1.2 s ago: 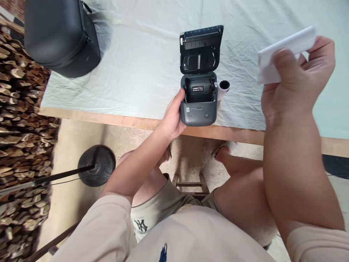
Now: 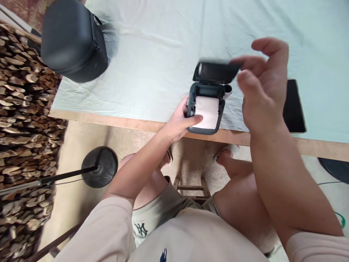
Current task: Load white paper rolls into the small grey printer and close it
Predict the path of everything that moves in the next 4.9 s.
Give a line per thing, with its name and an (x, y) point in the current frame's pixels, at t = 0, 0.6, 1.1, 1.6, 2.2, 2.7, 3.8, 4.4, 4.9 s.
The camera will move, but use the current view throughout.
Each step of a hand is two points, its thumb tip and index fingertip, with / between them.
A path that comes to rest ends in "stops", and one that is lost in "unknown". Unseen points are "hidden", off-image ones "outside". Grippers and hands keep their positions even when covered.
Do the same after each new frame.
small grey printer: (206, 108) (202, 107) (207, 110) (205, 106) (204, 106) (201, 103) (205, 105) stops
white paper roll with narrow core: (207, 108) (199, 120) (203, 124) (205, 102) (257, 65) (265, 76) (260, 83) stops
white paper roll with wide black core: (227, 91) (227, 91) (227, 91) (227, 91) (227, 91) (227, 91) (261, 71) (213, 101) (207, 103)
left hand: (210, 115)/(200, 98) (188, 87)/(201, 93) (182, 91)/(199, 91) (188, 86)/(203, 89) (186, 90)/(204, 89) (185, 87)/(201, 88) (192, 88)/(201, 94) (198, 91)/(204, 96) (208, 107)/(201, 98)

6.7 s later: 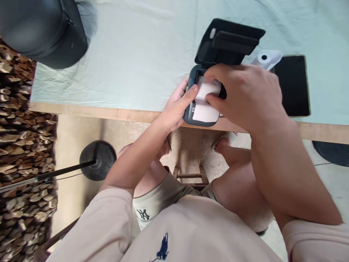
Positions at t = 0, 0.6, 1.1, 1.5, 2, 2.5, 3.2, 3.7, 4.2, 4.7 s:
small grey printer: (204, 97) (204, 98) (201, 89) (201, 89) (200, 89) (203, 90) (202, 93) (200, 90) (204, 93) (197, 97)
white paper roll with narrow core: (264, 60) (264, 60) (264, 60) (264, 60) (256, 64) (240, 69) (213, 78) (197, 86) (205, 96) (195, 115)
white paper roll with wide black core: (208, 91) (210, 95) (272, 44) (228, 74) stops
left hand: (197, 78)/(200, 69) (200, 79)/(207, 77) (183, 70)/(194, 68) (180, 71)/(188, 64) (183, 71)/(191, 64) (189, 73)/(197, 75) (194, 74)/(200, 75) (198, 83)/(193, 83) (208, 104)/(197, 79) (195, 80)/(196, 79)
right hand: (205, 97)/(204, 86) (209, 104)/(207, 88) (250, 57)/(270, 40) (223, 91)/(225, 63) (244, 73)/(252, 54) unknown

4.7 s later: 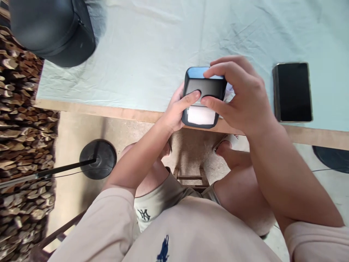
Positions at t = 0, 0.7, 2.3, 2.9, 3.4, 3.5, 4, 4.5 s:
small grey printer: (203, 98) (204, 93) (209, 89) (204, 87) (200, 90) (200, 92) (200, 91) (205, 92)
white paper roll with narrow core: (201, 115) (200, 108) hidden (263, 70) stops
white paper roll with wide black core: (230, 90) (230, 90) (230, 90) (232, 76) (237, 61) (244, 59) (277, 46) (216, 63)
left hand: (202, 81)/(202, 80) (181, 80)/(196, 80) (188, 72)/(212, 68) (185, 72)/(204, 70) (181, 77)/(196, 79) (180, 79)/(194, 80) (182, 74)/(197, 77) (201, 74)/(202, 75)
right hand: (205, 96)/(200, 77) (212, 103)/(209, 70) unknown

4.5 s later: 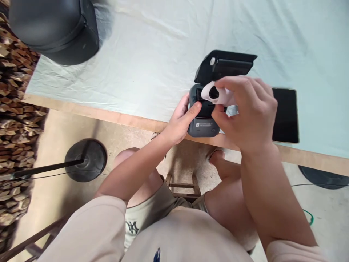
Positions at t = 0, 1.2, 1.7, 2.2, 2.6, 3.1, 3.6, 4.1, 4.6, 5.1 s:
white paper roll with narrow core: (232, 111) (232, 111) (232, 111) (232, 111) (232, 111) (232, 111) (232, 111) (232, 111) (253, 97) (290, 78)
white paper roll with wide black core: (219, 93) (207, 113) (209, 131) (207, 129) (204, 125) (214, 115) (282, 82) (228, 105) (236, 109) (236, 109)
left hand: (203, 95)/(204, 94) (211, 114)/(205, 97) (209, 116)/(202, 90) (191, 92)/(200, 85) (184, 90)/(200, 85) (206, 95)/(212, 95) (194, 88)/(205, 88) (187, 85)/(204, 88) (194, 89)/(205, 92) (198, 93)/(203, 97)
right hand: (224, 104)/(211, 88) (219, 119)/(222, 103) (228, 110)/(229, 84) (218, 108)/(221, 86) (211, 118)/(230, 82) (215, 115)/(212, 104) (263, 91)/(273, 77) (215, 110)/(224, 97) (233, 98)/(250, 83) (272, 92)/(285, 62)

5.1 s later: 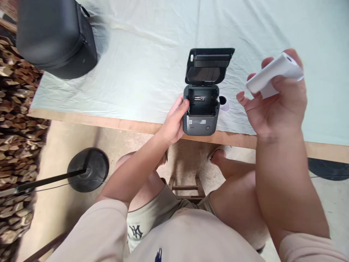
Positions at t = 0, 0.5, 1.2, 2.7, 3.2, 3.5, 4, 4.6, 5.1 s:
small grey printer: (201, 110) (202, 112) (203, 110) (214, 108) (220, 105) (213, 108) (201, 107) (203, 114) (200, 117)
white paper roll with narrow core: (270, 74) (203, 103) (202, 101) (203, 135) (212, 130) (205, 132) (198, 122) (203, 110) (203, 115)
left hand: (191, 94)/(196, 98) (193, 95)/(198, 96) (201, 104)/(200, 91) (190, 96)/(193, 93) (155, 106)/(161, 108) (189, 96)/(203, 100) (179, 89)/(197, 87) (185, 96)/(199, 93) (188, 99)/(200, 103)
right hand: (259, 89)/(268, 60) (208, 104)/(202, 98) (212, 98)/(205, 98) (214, 123)/(225, 79) (229, 117)/(239, 75) (213, 114)/(228, 78) (208, 110)/(206, 82) (233, 84)/(245, 89) (212, 120)/(208, 104)

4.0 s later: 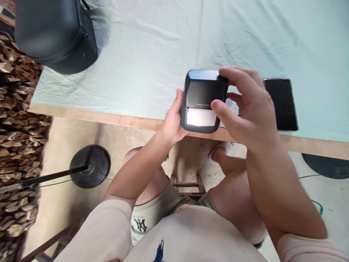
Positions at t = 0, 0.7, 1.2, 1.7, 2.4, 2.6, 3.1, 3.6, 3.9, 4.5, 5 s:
small grey printer: (204, 101) (206, 109) (202, 112) (187, 100) (197, 104) (199, 113) (186, 100) (191, 99) (197, 101) (199, 99) (200, 104)
white paper roll with narrow core: (201, 117) (206, 105) (207, 109) (258, 85) (253, 89) stops
white paper roll with wide black core: (230, 104) (230, 104) (230, 104) (230, 104) (230, 104) (230, 104) (218, 98) (237, 84) (231, 80) (198, 106) (197, 118)
left hand: (181, 83)/(200, 81) (188, 90)/(201, 88) (190, 93)/(203, 98) (164, 81)/(181, 79) (169, 86)/(187, 82) (170, 90)/(192, 90) (155, 82)/(184, 79) (164, 83)/(186, 77) (176, 83)/(193, 80) (196, 94)/(195, 94) (191, 92)/(198, 95)
right hand: (211, 104)/(210, 74) (239, 74)/(252, 80) (216, 115)/(212, 97) (240, 95)/(250, 83) (218, 86)/(229, 57) (237, 65)/(261, 48) (213, 104)/(213, 93) (238, 88)/(236, 76) (193, 96)/(193, 75) (197, 106)/(195, 112) (207, 92)/(212, 75)

